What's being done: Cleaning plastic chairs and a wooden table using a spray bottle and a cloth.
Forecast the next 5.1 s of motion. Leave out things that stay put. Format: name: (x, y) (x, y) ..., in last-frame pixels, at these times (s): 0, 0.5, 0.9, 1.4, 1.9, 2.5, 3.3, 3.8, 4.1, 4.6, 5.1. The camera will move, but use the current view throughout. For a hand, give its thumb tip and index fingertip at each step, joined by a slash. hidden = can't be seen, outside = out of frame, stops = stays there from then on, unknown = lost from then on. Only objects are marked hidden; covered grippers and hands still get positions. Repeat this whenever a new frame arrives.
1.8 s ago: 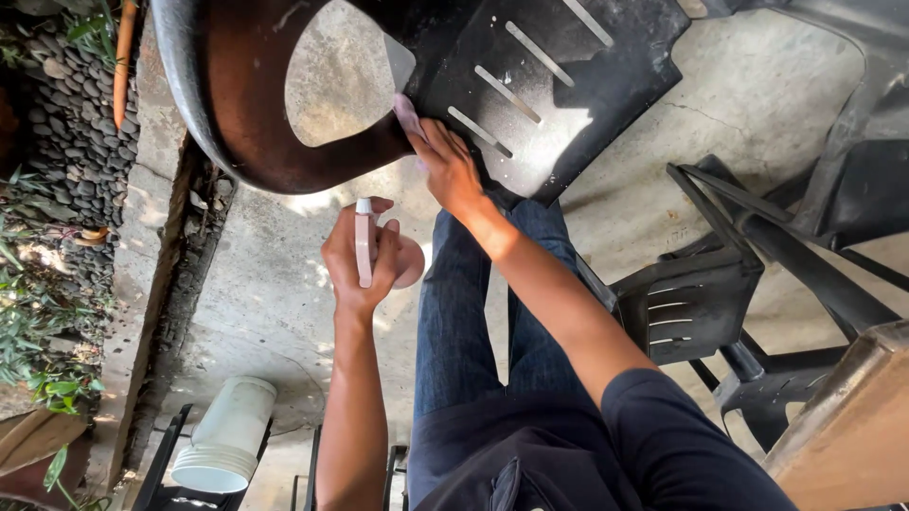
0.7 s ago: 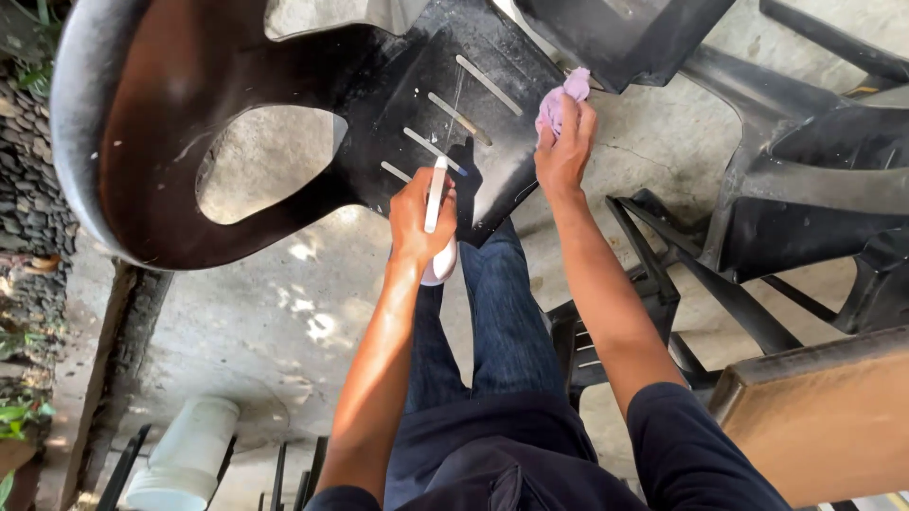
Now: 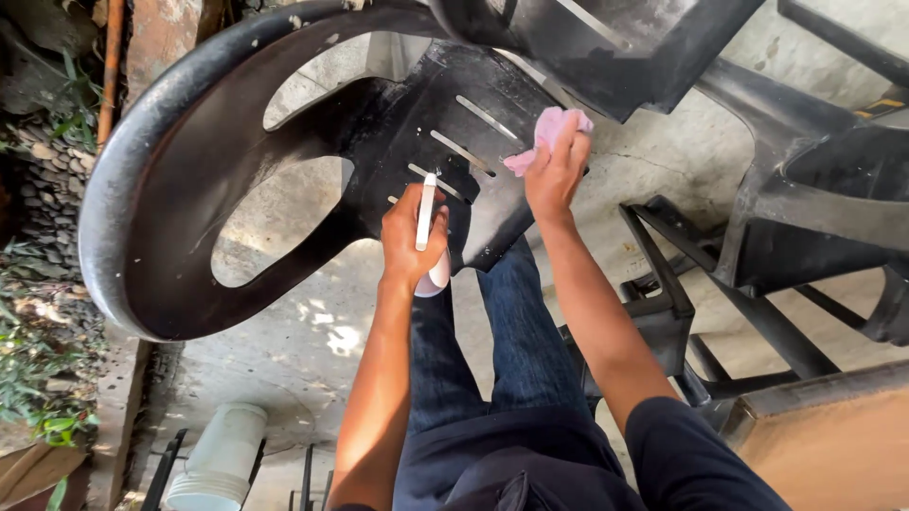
pink spray bottle: (429, 241) (368, 269) (363, 264) (340, 282) (324, 280) (328, 284) (326, 285) (306, 280) (316, 271) (329, 279) (320, 326)
purple cloth: (551, 136) (425, 98) (353, 71) (456, 55) (441, 46) (426, 59) (364, 120) (338, 132) (333, 118) (302, 176) (284, 139)
left hand: (442, 211)/(437, 198) (380, 236)/(373, 224) (374, 230)/(369, 216) (352, 255)/(347, 241) (338, 253)/(330, 241) (340, 257)/(330, 242) (326, 252)/(312, 236) (313, 262)/(297, 237) (323, 254)/(309, 228) (335, 267)/(321, 244) (328, 307)/(310, 287)
right hand: (534, 138)/(555, 105) (417, 120)/(414, 87) (364, 82)/(393, 67) (446, 69)/(467, 50) (447, 74)/(446, 57) (427, 89)/(429, 69) (353, 122)/(368, 100) (331, 139)/(345, 112) (328, 130)/(343, 102) (308, 183)/(299, 174) (278, 161)/(304, 122)

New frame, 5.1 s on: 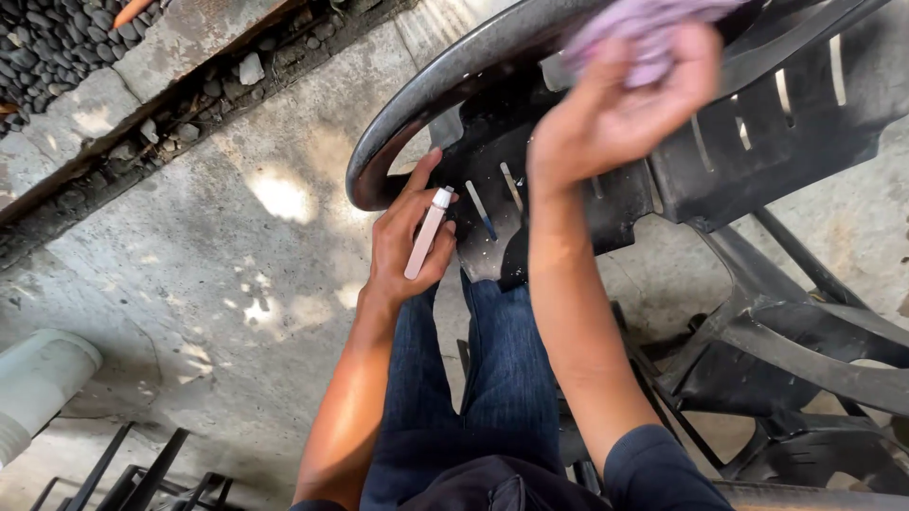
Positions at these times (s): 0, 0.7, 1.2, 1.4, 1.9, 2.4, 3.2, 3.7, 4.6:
pink spray bottle: (429, 241) (363, 279) (367, 289) (380, 265) (378, 276) (375, 268) (360, 257) (352, 287) outside
purple cloth: (642, 31) (374, 159) (399, 166) (417, 174) (414, 177) (458, 121) (460, 90) (458, 229) (389, 442)
left hand: (443, 226)/(449, 196) (375, 262)/(369, 228) (374, 272)/(381, 248) (389, 254)/(392, 227) (387, 264)/(396, 240) (387, 263)/(394, 234) (373, 252)/(381, 224) (362, 274)/(371, 250) outside
right hand: (617, 47)/(677, 27) (363, 192)/(391, 167) (397, 172)/(413, 150) (418, 173)/(425, 161) (416, 175)/(422, 161) (460, 121)/(476, 106) (476, 82)/(484, 86) (442, 248)/(447, 234) (416, 451)/(425, 427)

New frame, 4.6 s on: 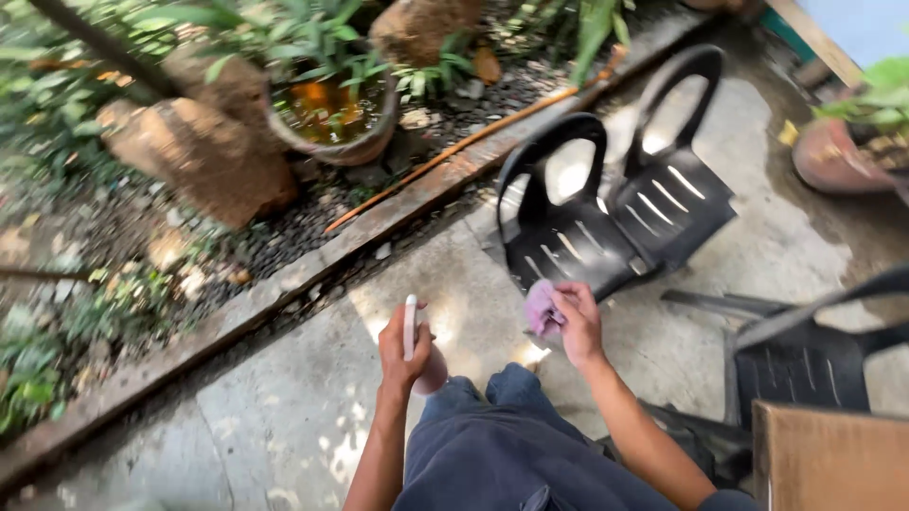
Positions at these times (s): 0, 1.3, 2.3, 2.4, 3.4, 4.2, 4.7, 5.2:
pink spray bottle: (418, 345) (243, 505) outside outside outside outside outside outside
purple cloth: (543, 305) (240, 374) outside outside outside outside outside outside
left hand: (422, 324)/(421, 303) (226, 495)/(197, 489) outside outside outside outside outside outside
right hand: (559, 296)/(560, 289) (235, 361)/(224, 347) outside outside outside outside outside outside

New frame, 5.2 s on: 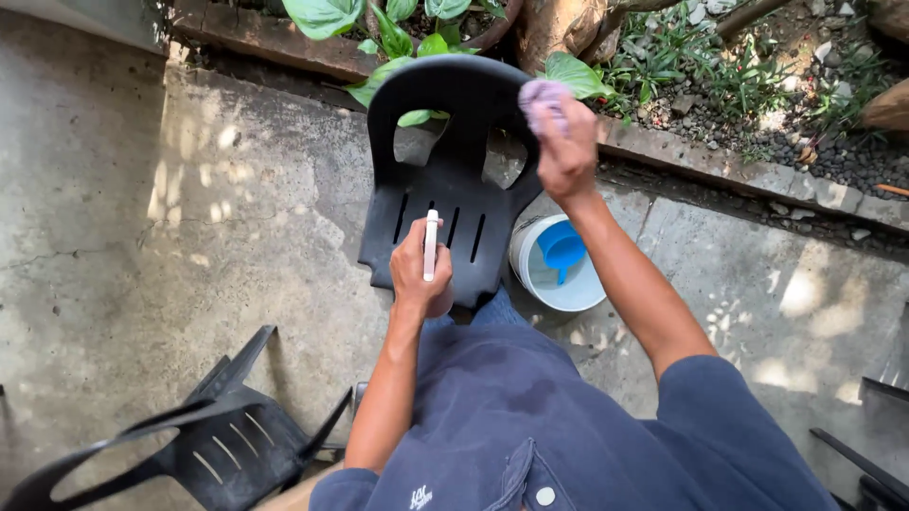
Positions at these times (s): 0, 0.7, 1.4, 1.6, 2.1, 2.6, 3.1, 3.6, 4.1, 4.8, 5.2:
pink spray bottle: (433, 260) (382, 193) (373, 235) (368, 224) (345, 157) (324, 131) (319, 116) (299, 108) (286, 124) (301, 136) (311, 150)
purple cloth: (543, 104) (485, 63) (462, 127) (474, 131) (471, 111) (475, 109) (411, 61) (370, 39) (382, 84) (359, 164) (350, 175)
left hand: (437, 247)/(436, 221) (392, 183)/(396, 156) (384, 224)/(391, 200) (377, 211)/(382, 186) (358, 152)/(370, 129) (336, 128)/(348, 109) (330, 114)/(347, 99) (312, 111)/(328, 93) (299, 125)/(315, 105) (313, 136)/(327, 120) (323, 152)/(341, 133)
right hand: (547, 127)/(540, 106) (486, 85)/(473, 66) (457, 137)/(452, 126) (469, 137)/(473, 125) (461, 116)/(486, 108) (461, 110)/(482, 112) (405, 74)/(410, 64) (362, 59)/(361, 31) (371, 90)/(390, 87) (369, 155)/(379, 152) (384, 153)/(385, 152)

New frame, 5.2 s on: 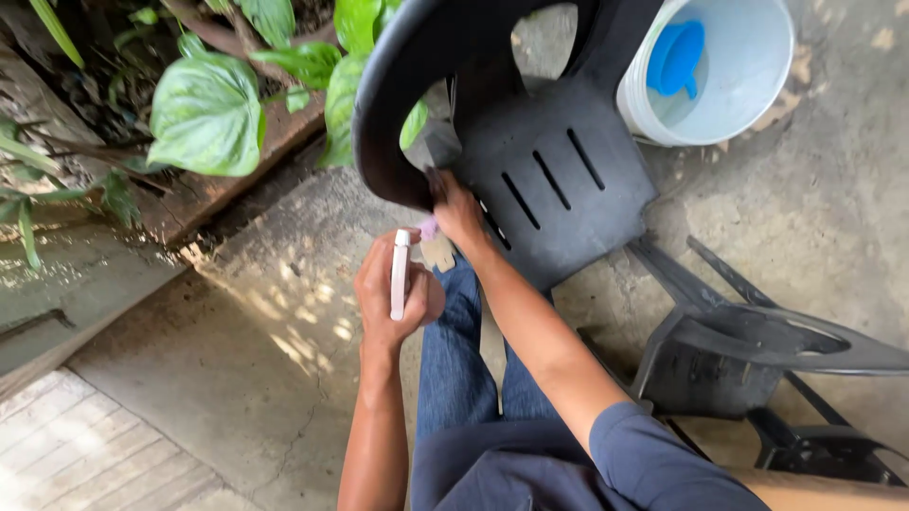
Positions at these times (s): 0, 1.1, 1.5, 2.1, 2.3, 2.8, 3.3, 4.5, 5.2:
pink spray bottle: (408, 284) (480, 236) (509, 222) (489, 220) (483, 222) (484, 215) (494, 221) (465, 236) (455, 247)
purple cloth: (429, 223) (600, 113) (564, 103) (474, 148) (531, 106) (548, 97) (514, 98) (467, 103) (473, 132)
left hand: (417, 269)/(413, 233) (486, 222)/(483, 192) (515, 210)/(509, 188) (496, 210)/(488, 186) (485, 208)/(479, 182) (489, 205)/(482, 183) (498, 209)/(491, 184) (468, 218)/(460, 190) (459, 227)/(447, 198)
right hand: (435, 171)/(433, 166) (638, 120)/(633, 98) (556, 119)/(569, 97) (483, 152)/(477, 141) (530, 113)/(538, 93) (547, 104)/(557, 90) (519, 96)/(542, 78) (469, 96)/(478, 88) (478, 129)/(479, 117)

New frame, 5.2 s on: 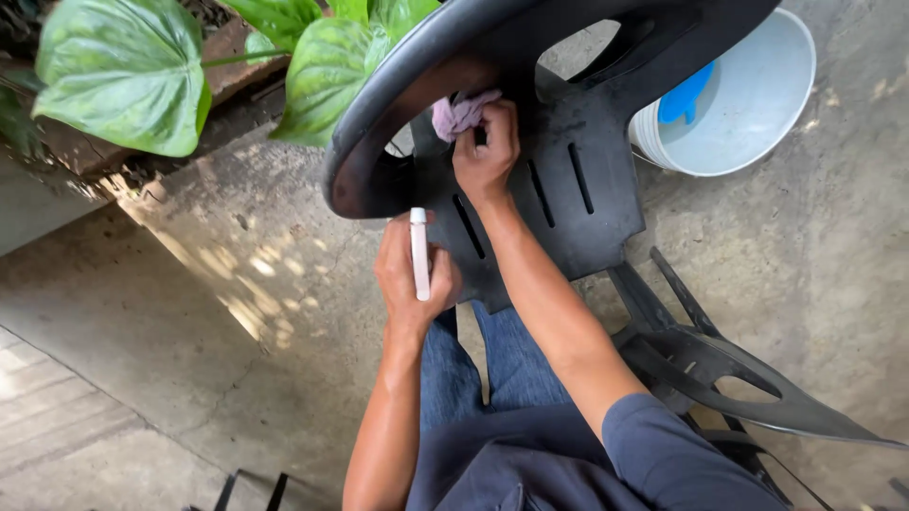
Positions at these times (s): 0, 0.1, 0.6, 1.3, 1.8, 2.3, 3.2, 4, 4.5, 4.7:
pink spray bottle: (425, 263) (421, 247) (416, 259) (380, 264) (418, 254) (443, 249) (425, 250) (460, 274) (487, 257) (507, 225)
purple cloth: (463, 114) (471, 87) (520, 79) (515, 89) (421, 183) (580, 115) (430, 109) (511, 139) (529, 111) (597, 133)
left hand: (433, 239)/(424, 205) (432, 245)/(421, 212) (423, 245)/(415, 213) (388, 248)/(381, 216) (426, 241)/(424, 209) (453, 240)/(453, 210) (436, 246)/(435, 214) (471, 254)/(475, 221) (496, 246)/(504, 217) (515, 224)/(520, 194)
right hand: (470, 110)/(474, 99) (480, 110)/(488, 97) (512, 93)/(537, 70) (519, 97)/(534, 66) (415, 207)/(416, 198) (592, 130)/(600, 110) (445, 122)/(441, 99) (525, 150)/(530, 110) (545, 116)/(551, 87) (602, 148)/(621, 132)

